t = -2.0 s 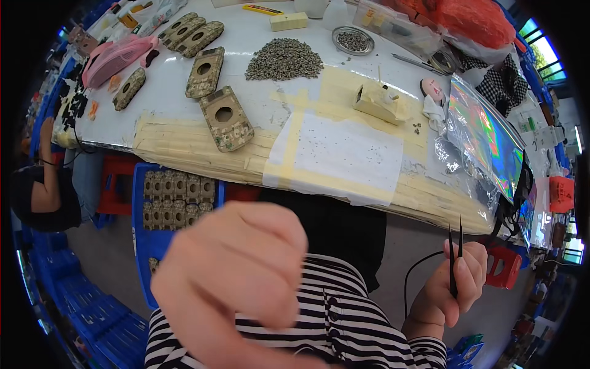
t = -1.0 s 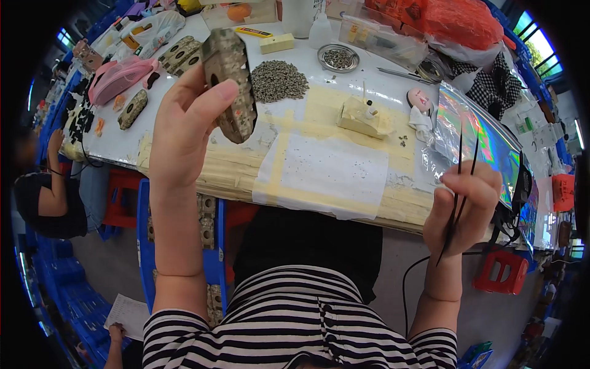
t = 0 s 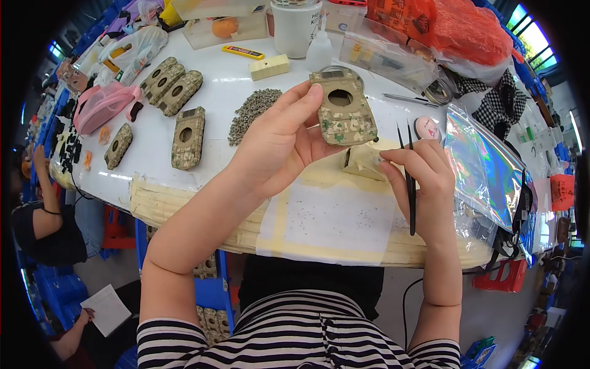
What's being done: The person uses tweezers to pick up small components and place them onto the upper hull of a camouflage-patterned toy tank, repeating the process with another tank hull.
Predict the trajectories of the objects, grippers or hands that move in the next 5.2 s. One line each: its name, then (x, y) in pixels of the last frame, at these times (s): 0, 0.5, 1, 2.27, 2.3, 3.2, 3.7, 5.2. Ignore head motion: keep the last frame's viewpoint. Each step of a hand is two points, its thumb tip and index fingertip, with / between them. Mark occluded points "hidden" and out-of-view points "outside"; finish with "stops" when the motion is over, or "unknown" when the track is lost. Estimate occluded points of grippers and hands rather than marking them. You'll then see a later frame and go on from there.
camouflage toy tank hull: (343, 107) (363, 136) (364, 143) (344, 125) (345, 125) (343, 122) hidden (352, 136)
black tweezers: (410, 179) (457, 181) (443, 177) (436, 198) (438, 202) (389, 269) (388, 270) (451, 138)
glue applicator needle with wooden handle: (383, 160) (422, 156) (406, 148) (389, 156) (389, 156) (389, 156) (389, 156) hidden
left hand: (309, 84)/(340, 89) (329, 101)/(361, 109) (336, 106)/(361, 119) (316, 92)/(345, 104) (315, 92)/(345, 103) (309, 95)/(345, 103) unknown
right hand: (388, 168)/(394, 157) (423, 156)/(427, 146) (416, 146)/(413, 142) (419, 175)/(426, 152) (427, 183)/(433, 155) (374, 252)/(384, 245) (374, 252)/(383, 243) (424, 138)/(414, 137)

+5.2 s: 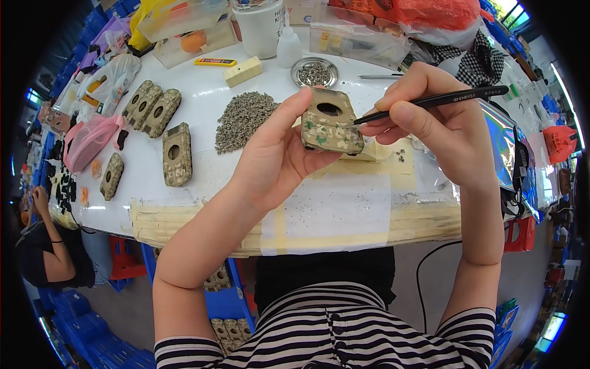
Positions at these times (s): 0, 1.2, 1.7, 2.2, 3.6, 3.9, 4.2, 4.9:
black tweezers: (427, 102) (409, 89) (408, 90) (409, 93) (421, 159) stops
left hand: (296, 90)/(335, 96) (301, 92)/(336, 98) stops
right hand: (399, 108)/(391, 110) (387, 84)/(381, 102) (389, 83)/(382, 103) (391, 88)/(384, 103) (370, 155)/(379, 137) unknown

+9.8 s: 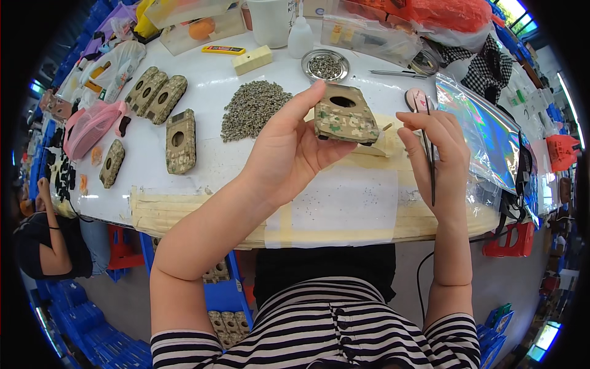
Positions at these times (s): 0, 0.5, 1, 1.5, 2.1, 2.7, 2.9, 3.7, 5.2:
black tweezers: (430, 152) (447, 153) (446, 132) (443, 135) (434, 149) (422, 216) (407, 234) (398, 240) (423, 207)
glue applicator needle with wooden handle: (385, 128) (410, 124) (408, 111) (405, 116) (402, 128) (388, 131) stops
right hand: (406, 132)/(409, 121) (419, 124)/(424, 120) (423, 105)/(412, 104) (417, 108)/(410, 106) (410, 122)/(417, 124) (397, 212)/(408, 192) (384, 223)/(394, 206) (378, 227)/(393, 221) (400, 201)/(404, 203)

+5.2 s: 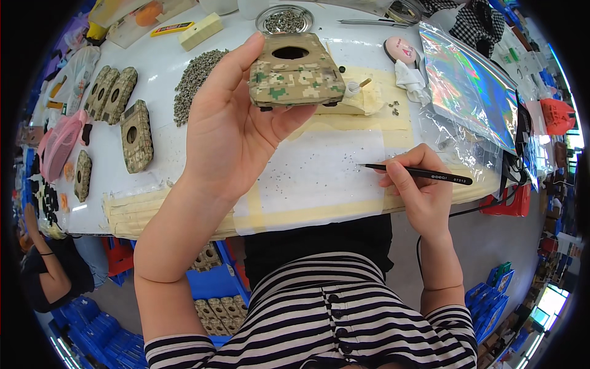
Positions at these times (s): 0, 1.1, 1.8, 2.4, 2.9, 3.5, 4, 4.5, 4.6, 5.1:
camouflage toy tank hull: (295, 71) hidden (304, 79) stops
black tweezers: (417, 173) (416, 171) (470, 124) (443, 131) stops
right hand: (389, 167)/(394, 168) (391, 165)/(396, 167) (432, 103)/(440, 103) (374, 119)/(399, 103) (370, 119)/(396, 108) (367, 120)/(393, 109) (368, 120)/(394, 109) (369, 119)/(394, 103) (369, 120)/(393, 104) (369, 122)/(396, 109)

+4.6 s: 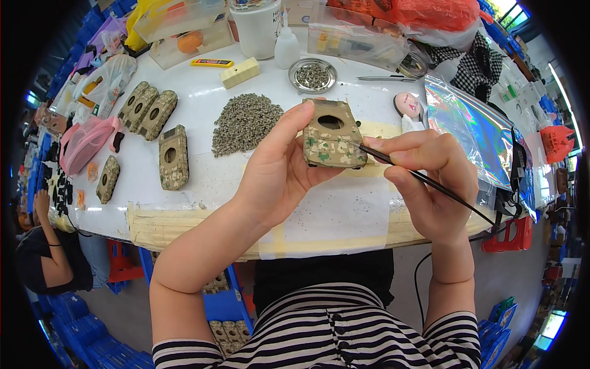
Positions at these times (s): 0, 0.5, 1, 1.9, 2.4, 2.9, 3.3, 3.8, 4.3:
camouflage toy tank hull: (334, 134) (334, 134) (335, 135) (332, 131) (329, 130) (331, 138) (331, 139) (329, 136) (318, 119)
black tweezers: (427, 180) (427, 180) (427, 181) (439, 163) (427, 157) (431, 145) (430, 145) (451, 146) (412, 173)
glue applicator needle with wooden handle: (375, 140) (375, 140) (375, 140) (375, 140) (391, 134) (392, 130) (390, 132) (418, 124) (368, 146)
left hand: (304, 102)/(334, 110) (306, 102)/(335, 110) (304, 104)/(337, 106) (300, 102)/(334, 108) (296, 103)/(333, 110) (304, 107)/(338, 109) (305, 107)/(339, 110) (301, 105)/(337, 108) (283, 90)/(322, 94)
right hand: (377, 171)/(395, 159) (378, 172)/(397, 163) (378, 172)/(397, 163) (409, 134)/(408, 128) (400, 135)/(407, 133) (406, 123)/(397, 122) (402, 123)/(395, 124) (421, 121)/(419, 120) (395, 155)/(403, 119)

